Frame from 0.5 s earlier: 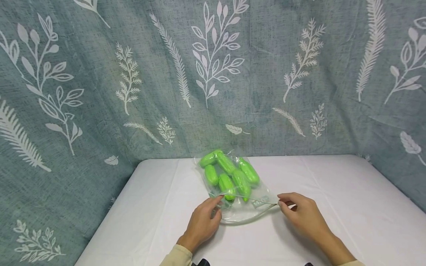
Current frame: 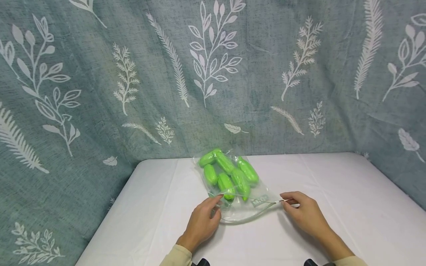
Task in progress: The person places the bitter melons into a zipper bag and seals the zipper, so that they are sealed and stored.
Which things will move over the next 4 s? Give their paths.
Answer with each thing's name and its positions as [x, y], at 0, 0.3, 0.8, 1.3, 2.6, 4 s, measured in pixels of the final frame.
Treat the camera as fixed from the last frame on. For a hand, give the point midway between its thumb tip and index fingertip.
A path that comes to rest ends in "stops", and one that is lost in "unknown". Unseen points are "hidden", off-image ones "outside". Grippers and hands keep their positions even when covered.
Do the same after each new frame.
left hand: [226, 199] [226, 199] [226, 199] [227, 201] [227, 199] [270, 213]

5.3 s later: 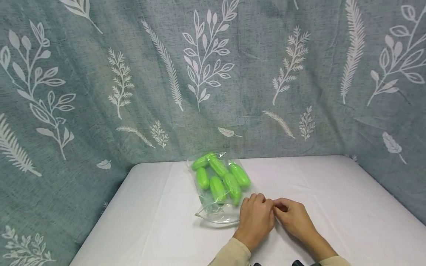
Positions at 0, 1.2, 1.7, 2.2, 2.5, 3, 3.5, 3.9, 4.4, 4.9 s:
left hand: [273, 203] [269, 202] [264, 204] [257, 207] [256, 206] [257, 206] [251, 208] [241, 209] [228, 211] [219, 211]

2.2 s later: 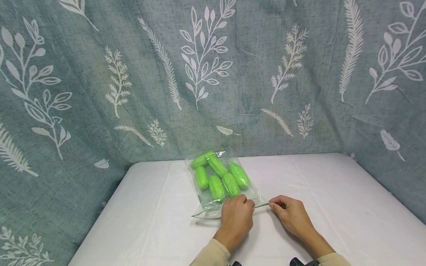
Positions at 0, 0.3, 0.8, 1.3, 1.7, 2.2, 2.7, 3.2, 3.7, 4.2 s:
left hand: [255, 205] [255, 205] [255, 205] [250, 206] [239, 208] [227, 210] [217, 210] [210, 209] [206, 209] [203, 210]

